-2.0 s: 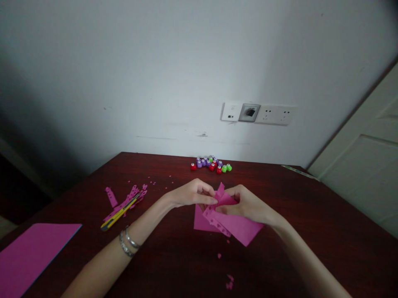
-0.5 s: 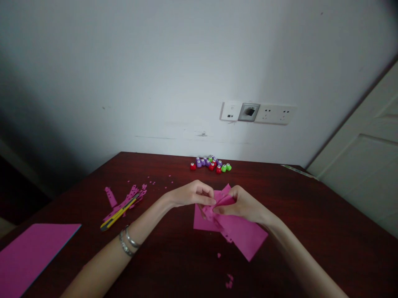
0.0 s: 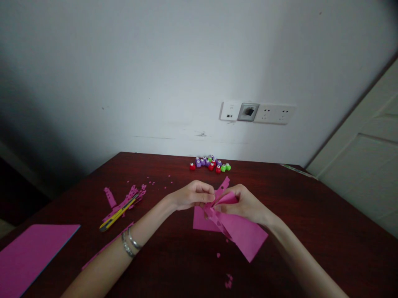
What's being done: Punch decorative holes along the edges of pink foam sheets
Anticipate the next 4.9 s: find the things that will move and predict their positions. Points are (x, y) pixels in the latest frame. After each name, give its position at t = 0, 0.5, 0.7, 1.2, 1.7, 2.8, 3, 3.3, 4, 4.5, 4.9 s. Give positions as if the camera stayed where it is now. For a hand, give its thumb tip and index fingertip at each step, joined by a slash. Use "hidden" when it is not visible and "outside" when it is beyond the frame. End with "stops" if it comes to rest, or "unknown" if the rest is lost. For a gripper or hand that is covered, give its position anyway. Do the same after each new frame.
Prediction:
small pink sheet: (240, 227) (234, 216) (235, 217) (235, 216) (215, 204) (215, 210) stops
pink strip with punched holes: (210, 209) (214, 197) (212, 196) (137, 185) (133, 198) stops
left hand: (214, 198)/(212, 202) (213, 203)/(212, 205) (209, 199)/(209, 202) (144, 185)/(136, 185) (143, 170)/(139, 170) (207, 218)/(197, 209) (206, 218)/(198, 209) (207, 218)/(204, 205) (209, 214)/(208, 202) (192, 168)/(189, 164) (193, 170)/(191, 165)
right hand: (215, 209)/(211, 207) (216, 207)/(212, 203) (216, 211)/(215, 206) (217, 199)/(216, 200) (223, 196)/(228, 192) (227, 207)/(228, 206) (227, 208)/(225, 208) (226, 207)/(224, 208) (229, 203)/(228, 205) (240, 195)/(238, 197) (239, 196)/(237, 198)

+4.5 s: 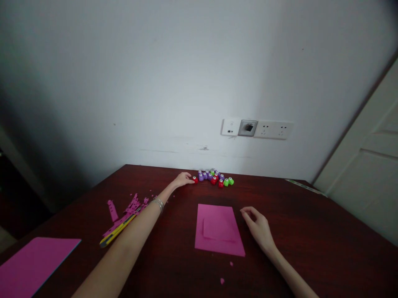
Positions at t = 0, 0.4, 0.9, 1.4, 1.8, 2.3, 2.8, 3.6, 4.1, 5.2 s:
red craft punch: (195, 180) (195, 180) (195, 180) (195, 180) (195, 180) (195, 180) (197, 180) (201, 180) (209, 195) (225, 205)
left hand: (195, 182)/(192, 177) (195, 184)/(193, 178) (185, 184)/(187, 179) (187, 185)/(187, 182) (187, 185)/(187, 182) (193, 184)/(189, 176) unknown
right hand: (244, 211)/(242, 213) (243, 212)/(240, 215) (243, 204)/(242, 205) (244, 204)/(241, 202) (244, 204)/(241, 203) (243, 203)/(240, 202) (243, 203)/(241, 202) (243, 203)/(241, 202) (242, 203)/(240, 202) (227, 212)/(226, 206)

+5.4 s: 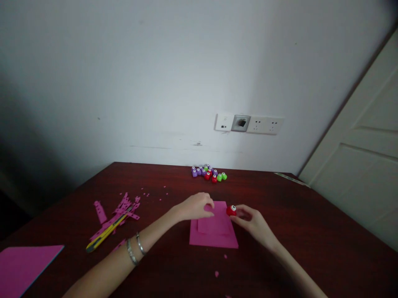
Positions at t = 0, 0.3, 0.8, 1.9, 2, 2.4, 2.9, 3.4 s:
left hand: (214, 216)/(215, 211) (218, 232)/(219, 221) (210, 227)/(206, 214) (210, 216)/(208, 215) (209, 214)/(208, 214) (209, 215)/(209, 218) stops
right hand: (231, 215)/(229, 211) (235, 218)/(233, 213) (234, 220)/(232, 216) (234, 221)/(232, 215) (233, 221)/(232, 214) (232, 221)/(233, 217) stops

